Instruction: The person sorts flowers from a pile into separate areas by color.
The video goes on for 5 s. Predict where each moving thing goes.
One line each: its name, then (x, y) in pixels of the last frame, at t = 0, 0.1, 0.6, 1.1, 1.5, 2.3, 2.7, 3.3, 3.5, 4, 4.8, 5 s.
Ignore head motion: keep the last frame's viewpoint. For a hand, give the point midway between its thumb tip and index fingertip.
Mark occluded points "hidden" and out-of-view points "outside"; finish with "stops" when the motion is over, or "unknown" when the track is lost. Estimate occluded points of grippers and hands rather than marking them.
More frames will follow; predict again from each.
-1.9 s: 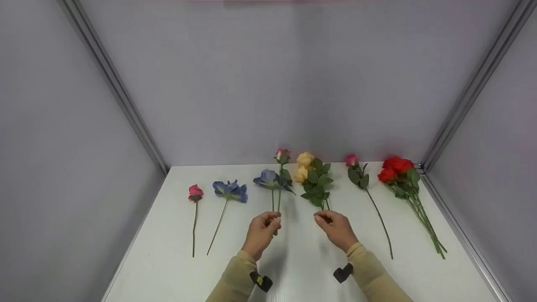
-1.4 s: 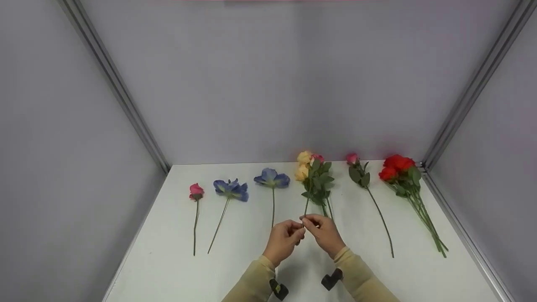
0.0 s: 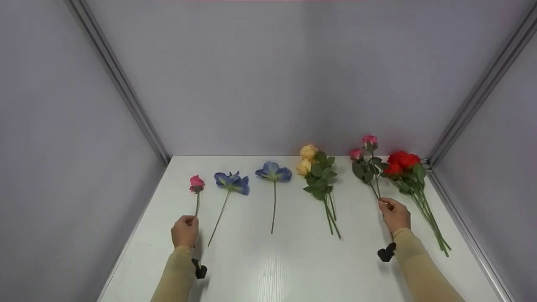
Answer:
pink rose with leaves: (375, 169) (375, 171) (369, 178) (367, 178) (368, 181) stops
pink rose with bare stem: (198, 203) (198, 203) (198, 203) (198, 203) (198, 203) (198, 203) (196, 201) (194, 203) (205, 202) (236, 191) (320, 200) (322, 200)
left hand: (194, 219) (192, 221) (194, 227) (193, 228) (194, 228) (194, 229) (193, 228) (193, 223) (197, 216) (230, 207) (302, 229) (305, 232)
right hand: (379, 200) (380, 201) (379, 209) (381, 213) (380, 214) (380, 215) (381, 214) (384, 215) (387, 217) (361, 211) (303, 220) (305, 223)

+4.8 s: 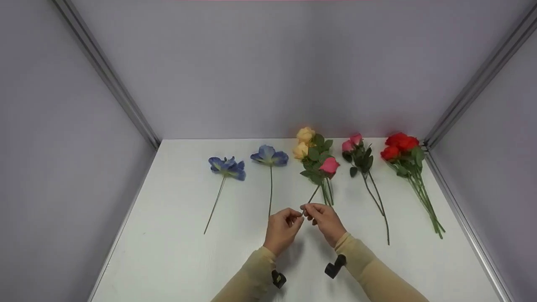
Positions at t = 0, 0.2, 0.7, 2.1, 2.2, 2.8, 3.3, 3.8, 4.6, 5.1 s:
pink rose with bare stem: (319, 187) (321, 187) (343, 179) (364, 170) stops
blue flower with ruffled petals: (222, 187) (222, 187) (222, 187) (222, 187) (222, 187) (222, 187) (221, 187) (218, 187) (215, 182) (234, 162)
left hand: (301, 217) (304, 220) (277, 221) (203, 219) (204, 218) (207, 221) (205, 221) (204, 220) (213, 211) (241, 199)
right hand: (302, 207) (303, 210) (332, 198) (374, 190) (374, 192) (368, 198) (370, 197) (371, 196) (370, 186) (309, 194)

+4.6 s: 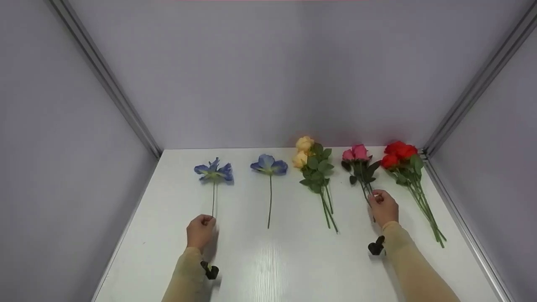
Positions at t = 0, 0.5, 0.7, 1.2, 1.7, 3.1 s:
blue flower with ruffled petals: (214, 191) (233, 170) (242, 167) (263, 174) (268, 186) (263, 185)
left hand: (212, 220) (239, 208) (253, 207) (269, 209) (266, 219) (262, 219)
right hand: (369, 194) (307, 203) (285, 213) (270, 222) (268, 224) (265, 223)

